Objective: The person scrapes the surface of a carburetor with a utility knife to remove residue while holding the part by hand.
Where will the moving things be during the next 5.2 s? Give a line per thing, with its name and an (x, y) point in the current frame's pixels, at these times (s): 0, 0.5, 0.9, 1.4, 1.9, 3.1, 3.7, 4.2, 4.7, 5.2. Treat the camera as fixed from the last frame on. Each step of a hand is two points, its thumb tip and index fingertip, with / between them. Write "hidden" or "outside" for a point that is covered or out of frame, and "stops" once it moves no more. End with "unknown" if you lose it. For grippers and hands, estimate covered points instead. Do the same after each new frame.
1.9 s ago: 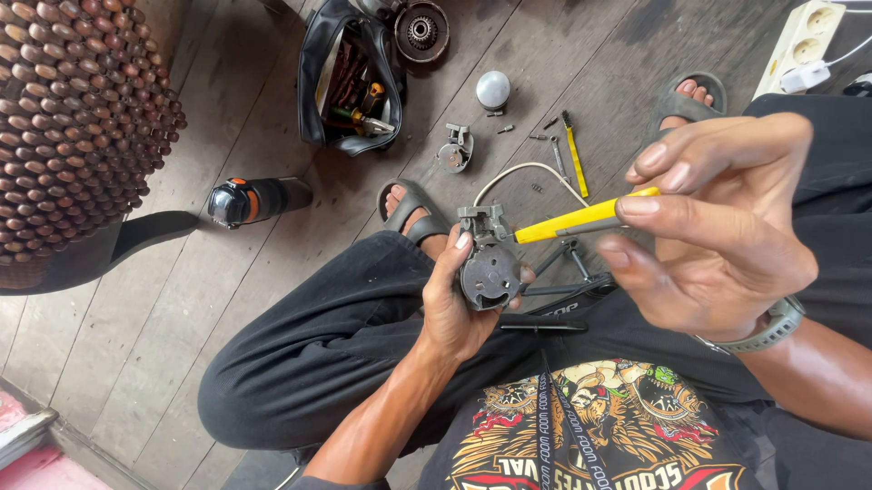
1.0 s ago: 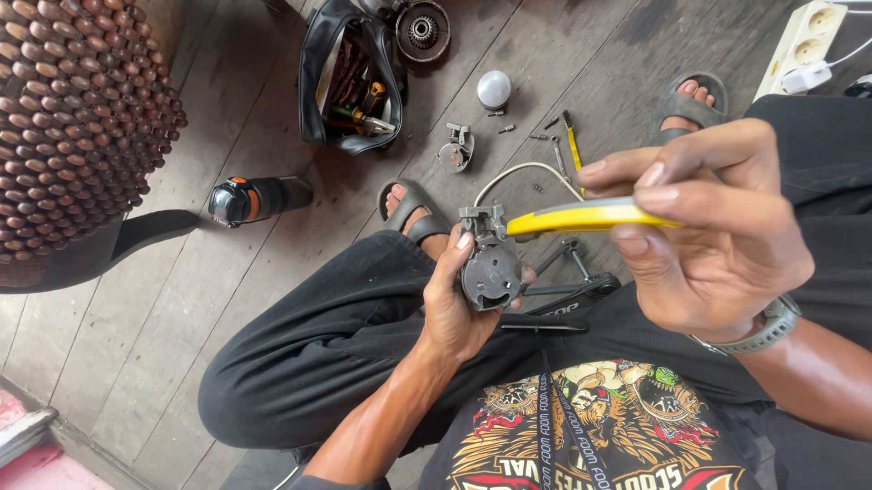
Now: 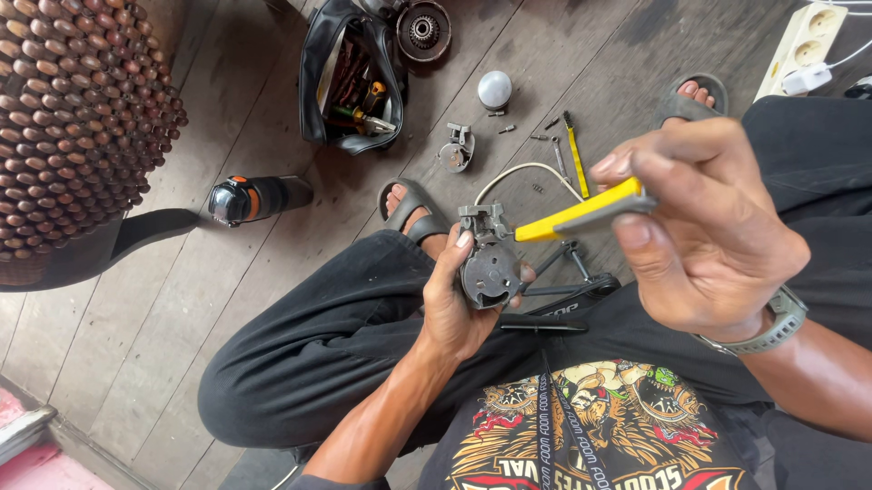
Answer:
gray metal carburetor body: (488, 261) (485, 261) (479, 256) (475, 254) (476, 253) (475, 253) (477, 254) (475, 256) (470, 253) (455, 243)
yellow and gray utility knife: (586, 215) (631, 209) (551, 195) (544, 202) hidden hidden hidden hidden hidden hidden
thin metal pin: hidden hidden hidden hidden hidden hidden (502, 231) (507, 230) (548, 142) hidden
left hand: (470, 238)/(485, 232) (468, 241)/(485, 229) (467, 244)/(470, 219) (475, 247)/(465, 216) (474, 246)/(465, 216) (473, 244)/(465, 218) (465, 242)/(468, 218) (461, 244)/(472, 217) (458, 248)/(470, 215) (421, 228)/(450, 200)
right hand: (630, 214)/(649, 165) (687, 209)/(691, 201) (504, 235)/(510, 219) (504, 235)/(514, 228) (509, 233)/(513, 224) (506, 235)/(516, 228) (510, 235)/(516, 224) (517, 229)/(523, 221) (560, 145)/(563, 139) (535, 153)/(534, 155)

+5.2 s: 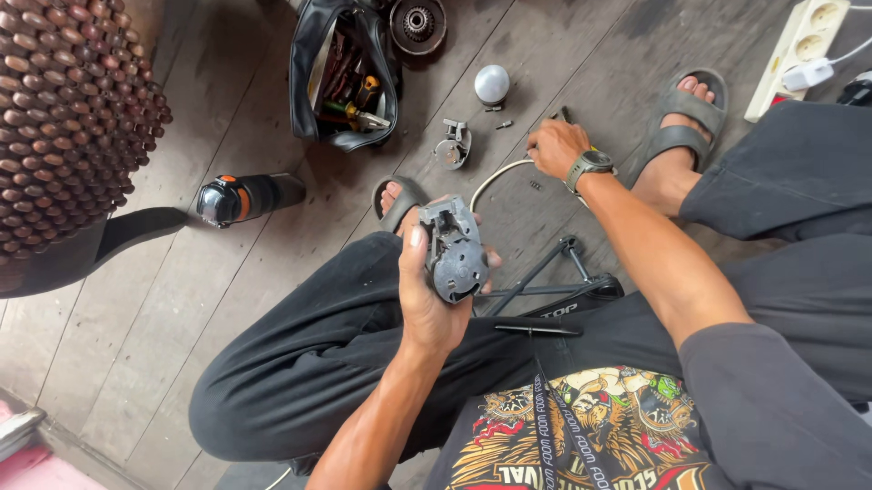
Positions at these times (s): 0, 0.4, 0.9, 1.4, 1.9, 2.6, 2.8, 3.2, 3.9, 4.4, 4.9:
gray metal carburetor body: (454, 250) (475, 253) (494, 281) (507, 291) (516, 293) (505, 272) (499, 260) (497, 247) (493, 249) (487, 243) (484, 233)
yellow and gray utility knife: hidden hidden (536, 219) hidden hidden (589, 133) (601, 120) (606, 131) (596, 109) stops
small dark metal fitting: hidden hidden hidden hidden hidden (518, 102) (555, 92) (583, 105) stops
left hand: (419, 236)/(448, 205) (442, 226)/(481, 207) (452, 232)/(503, 252) (481, 235)/(534, 267) (484, 239)/(545, 270) (472, 231)/(529, 242) (475, 229)/(516, 229) (485, 229)/(506, 212) (472, 235)/(505, 202) (462, 235)/(484, 199) (461, 234)/(467, 188)
right hand: (531, 150)/(530, 152) (535, 102)/(528, 103) (513, 270)/(501, 261) (520, 266)/(519, 264) (526, 257)/(511, 254) (524, 96)/(519, 94) (557, 80)/(561, 83) (587, 92)/(592, 94) (576, 138)/(582, 136) (577, 147)/(581, 140) (581, 147)/(592, 136)

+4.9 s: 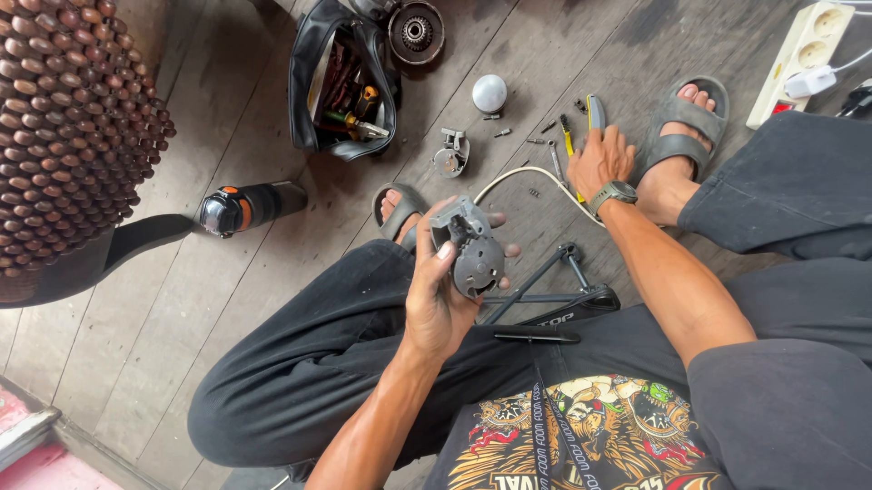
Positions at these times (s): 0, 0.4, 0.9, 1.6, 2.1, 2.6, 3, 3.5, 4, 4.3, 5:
gray metal carburetor body: (470, 249) (479, 249) (518, 256) (547, 308) (535, 284) (525, 286) (531, 283) (526, 277) (525, 280) stops
yellow and gray utility knife: (595, 116) (600, 119) outside (771, 378) (700, 391) (648, 397) (625, 379) (629, 383) (622, 388) (618, 390) (617, 399)
left hand: (446, 250)/(454, 204) (456, 259)/(461, 201) (494, 281)/(490, 202) (559, 350)/(502, 281) (495, 338)/(487, 280) (490, 338)/(482, 295) (498, 335)/(489, 291) (483, 328)/(483, 279) (476, 328)/(480, 280) stops
right hand: (579, 154)/(590, 143) (597, 138)/(621, 120) (805, 12)/outside (699, 365)/(725, 320) (640, 367)/(667, 340) (591, 376)/(607, 340) (570, 351)/(582, 321) (566, 346)/(578, 322) (561, 349)/(570, 329) (560, 348)/(567, 332) (558, 357)/(565, 341)

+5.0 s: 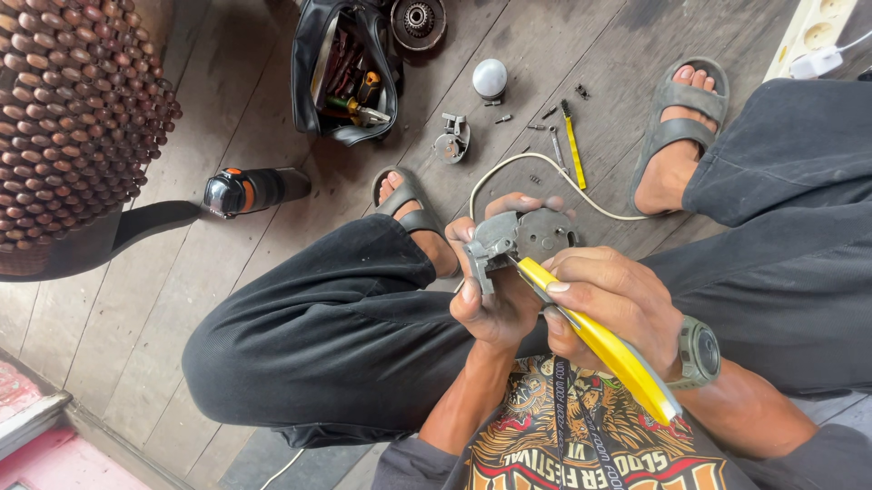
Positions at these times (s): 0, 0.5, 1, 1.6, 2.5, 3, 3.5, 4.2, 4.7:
gray metal carburetor body: (519, 242) (518, 241) (515, 240) (519, 232) (525, 237) (520, 239) (517, 245) (523, 256) (531, 257)
yellow and gray utility knife: (606, 343) (601, 324) (628, 314) (594, 315) (592, 325) (579, 341) (580, 340) (616, 288) (623, 266)
left hand: (467, 289)/(479, 242) (463, 282)/(475, 236) (457, 282)/(474, 234) (448, 256)/(480, 223) (455, 259)/(488, 229) (457, 266)/(479, 234) (453, 269)/(480, 238) (482, 239)/(516, 223) (495, 235)/(531, 227)
right hand: (549, 307)/(555, 289) (559, 306)/(545, 294) (574, 303)/(563, 286) (548, 298)/(547, 267) (545, 306)/(548, 270) (538, 312)/(537, 286) (527, 315)/(528, 284) (561, 275)/(561, 238) (565, 263)/(567, 224)

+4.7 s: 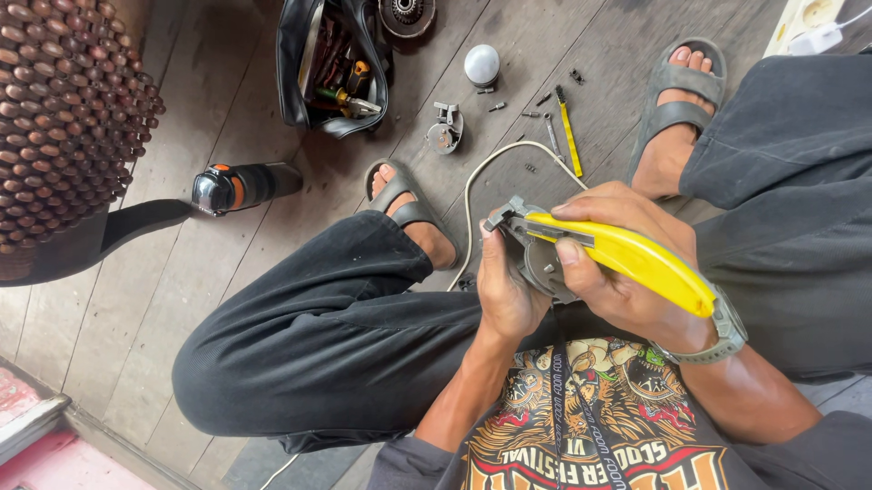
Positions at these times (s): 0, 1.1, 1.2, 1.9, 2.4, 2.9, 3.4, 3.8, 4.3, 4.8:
gray metal carburetor body: (527, 248) (535, 243) (524, 239) (399, 224) (405, 230) (414, 216) (424, 217) (463, 233) (477, 257) (490, 253)
yellow and gray utility knife: (623, 255) (669, 216) (685, 208) (548, 99) (481, 19) (465, 1) outside outside (600, 214) (584, 241)
left hand: (490, 226)/(527, 216) (480, 218)/(571, 199) (467, 218)/(561, 213) (355, 238)/(388, 200) (358, 243)/(398, 196) (365, 227)/(407, 192) (376, 221)/(436, 192) (415, 213)/(472, 206) (438, 225)/(510, 232) (447, 226)/(475, 215)
right hand: (562, 252)/(563, 212) (607, 204)/(604, 180) (623, 193)/(622, 169) (518, 108)/(519, 81) (468, 22)/(478, 13) (455, 4)/(468, 2) outside outside (534, 223)/(560, 182) (516, 234)/(526, 204)

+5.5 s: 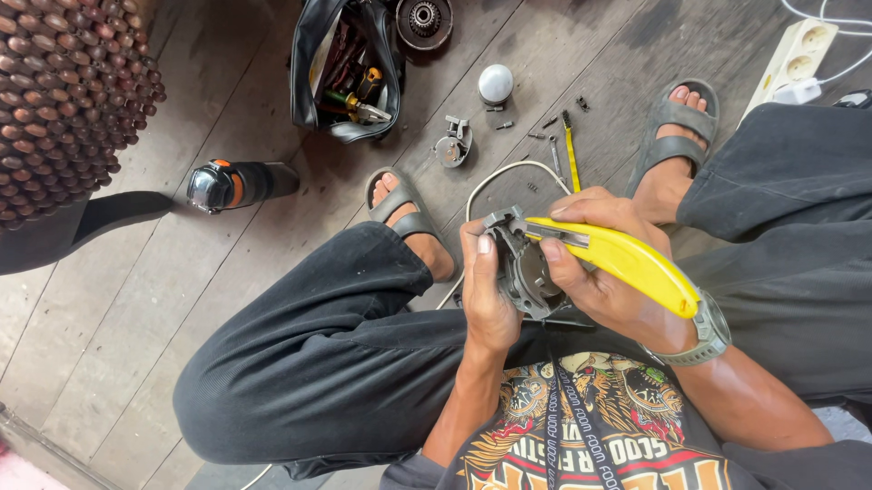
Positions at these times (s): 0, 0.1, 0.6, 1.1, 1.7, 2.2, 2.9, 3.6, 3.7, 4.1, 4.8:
gray metal carburetor body: (522, 264) (519, 263) (523, 265) (523, 268) (526, 274) (523, 273) (521, 271) (523, 272) (526, 271) (532, 272) (536, 276)
yellow and gray utility knife: (616, 256) (614, 255) (610, 258) (617, 265) (638, 271) (638, 292) (631, 284) (639, 268) (635, 277) (647, 265) (685, 220)
left hand: (481, 240)/(507, 234) (480, 240)/(505, 231) (485, 241)/(502, 246) (485, 241)/(504, 251) (479, 246)/(506, 233) (478, 249)/(501, 229) (478, 244)/(504, 228) (477, 246)/(502, 233) (482, 245)/(506, 231) (489, 243)/(512, 226) (498, 240)/(527, 229)
right hand: (548, 242)/(563, 215) (549, 243)/(565, 218) (545, 243)/(558, 218) (550, 250)/(563, 225) (565, 259)/(572, 233) (565, 281)/(568, 253) (558, 270)/(567, 242) (565, 260)/(574, 233) (564, 263)/(571, 235) (570, 254)/(584, 230) (608, 230)/(611, 206)

